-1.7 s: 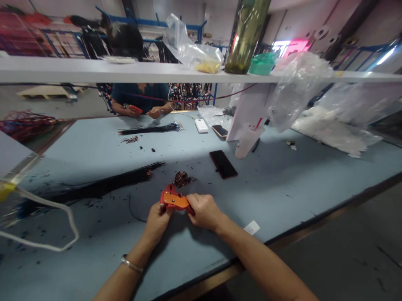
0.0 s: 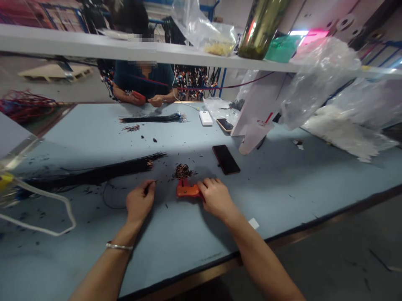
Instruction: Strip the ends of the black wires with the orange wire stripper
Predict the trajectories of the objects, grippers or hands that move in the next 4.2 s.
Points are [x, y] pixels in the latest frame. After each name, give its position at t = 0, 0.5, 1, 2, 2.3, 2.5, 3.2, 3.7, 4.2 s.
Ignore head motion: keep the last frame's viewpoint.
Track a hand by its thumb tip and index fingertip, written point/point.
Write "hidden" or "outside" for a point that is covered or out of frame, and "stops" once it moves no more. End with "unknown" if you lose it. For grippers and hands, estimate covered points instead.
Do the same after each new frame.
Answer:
orange and red wire stripper: [192, 191] [177, 214] [208, 207] [187, 186] [186, 191] [186, 192] [185, 197] stops
single thin black wire: [117, 208] [116, 209] [118, 208] [121, 206] [123, 205] [123, 204] [127, 202] stops
right hand: [212, 193]/[206, 186] [201, 207]/[193, 202] [231, 206]/[223, 198] [199, 202]/[189, 193] [198, 206]/[188, 198] [199, 209]/[189, 200] [197, 213]/[187, 205] stops

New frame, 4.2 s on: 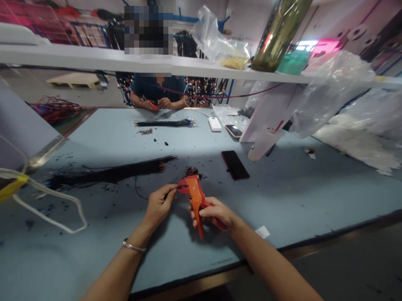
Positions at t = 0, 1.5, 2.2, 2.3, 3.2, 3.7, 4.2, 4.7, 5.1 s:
orange and red wire stripper: [195, 198] [198, 198] [198, 198] [197, 198] [196, 199] [197, 198] [202, 193] [202, 190] [202, 189]
right hand: [207, 213]/[199, 207] [205, 209]/[202, 210] [206, 210]/[201, 209] [206, 210]/[201, 209] [200, 211]/[202, 213] [198, 209]/[203, 214] [207, 198]/[208, 202] [208, 202]/[203, 199] [209, 201]/[203, 197]

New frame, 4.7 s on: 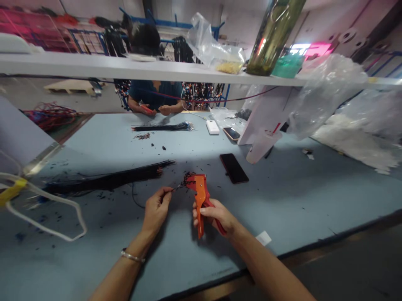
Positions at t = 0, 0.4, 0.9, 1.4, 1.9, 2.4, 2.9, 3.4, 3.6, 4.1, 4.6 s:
orange and red wire stripper: [201, 196] [201, 195] [224, 180] [216, 184] [223, 185] [217, 191] [218, 187] [220, 182] [217, 185] [200, 199] [200, 206]
single thin black wire: [139, 206] [136, 204] [138, 204] [133, 207] [131, 210] [134, 210] stops
left hand: [179, 190]/[182, 190] [179, 190]/[181, 192] [179, 191]/[181, 191] [173, 190]/[174, 190] [169, 191]/[170, 191] [171, 189]/[173, 191] [172, 187]/[174, 188] [174, 187]/[176, 188] [176, 189]/[178, 190] stops
right hand: [207, 209]/[202, 205] [208, 208]/[202, 203] [230, 188]/[224, 182] [223, 189]/[218, 185] [227, 191]/[224, 181] [225, 197]/[220, 187] [225, 193]/[220, 181] [231, 190]/[221, 181] [224, 199]/[215, 185] [209, 221]/[199, 202] [205, 223]/[196, 205]

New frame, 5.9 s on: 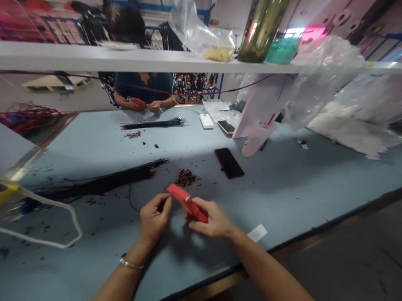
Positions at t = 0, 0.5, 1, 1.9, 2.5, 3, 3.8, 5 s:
orange and red wire stripper: [189, 205] [194, 198] [184, 207] [182, 203] [182, 200] [183, 199] [182, 199] [182, 202]
single thin black wire: [135, 210] [137, 212] [140, 211] [143, 210] [143, 209] [143, 209] [144, 208] [145, 204]
left hand: [179, 198]/[181, 198] [180, 200]/[182, 206] [184, 201]/[186, 200] [187, 202]/[187, 205] [185, 200]/[186, 202] [185, 199]/[187, 201] [186, 200]/[186, 200] [189, 202]/[189, 204]
right hand: [199, 223]/[192, 207] [202, 217]/[194, 205] [201, 219]/[194, 201] [201, 214]/[195, 196] [200, 210]/[198, 201] [200, 209]/[200, 204] [199, 209]/[199, 200] [201, 212]/[196, 197]

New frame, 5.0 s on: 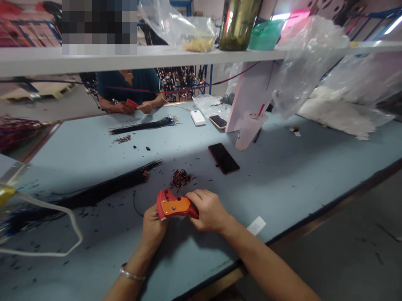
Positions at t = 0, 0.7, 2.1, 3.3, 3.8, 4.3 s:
orange and red wire stripper: [178, 206] [178, 204] [205, 200] [187, 206] [191, 207] [208, 187]
single thin black wire: [138, 212] [139, 212] [125, 217] stops
left hand: [185, 205]/[186, 207] [186, 204]/[184, 206] [166, 191]/[168, 189] [163, 189]/[164, 188] stops
right hand: [199, 212]/[193, 198] [199, 211]/[197, 202] [226, 202]/[220, 193] [209, 205]/[206, 197] [213, 204]/[208, 195] [227, 190]/[225, 184]

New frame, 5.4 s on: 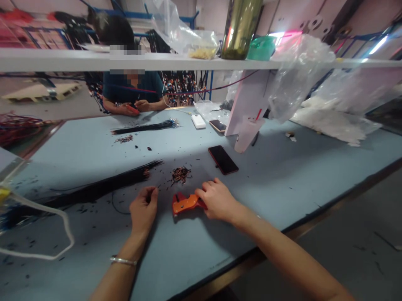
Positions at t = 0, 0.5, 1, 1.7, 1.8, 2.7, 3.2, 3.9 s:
orange and red wire stripper: [189, 203] [188, 185] [191, 192] [192, 202] stops
single thin black wire: [122, 212] [121, 214] [125, 212] [131, 209] [131, 210] [136, 208] stops
left hand: [165, 188]/[165, 189] [164, 188]/[164, 189] [168, 189]/[169, 189] [173, 193]/[175, 193] [173, 194]/[176, 194] [174, 198]/[177, 203] [176, 198]/[178, 204] [175, 197]/[179, 200]
right hand: [213, 201]/[209, 192] [207, 191]/[204, 181] [202, 206]/[192, 199] [207, 215]/[194, 213] [207, 217]/[193, 215] [207, 218]/[196, 218] [203, 218]/[200, 220] [199, 220]/[202, 222]

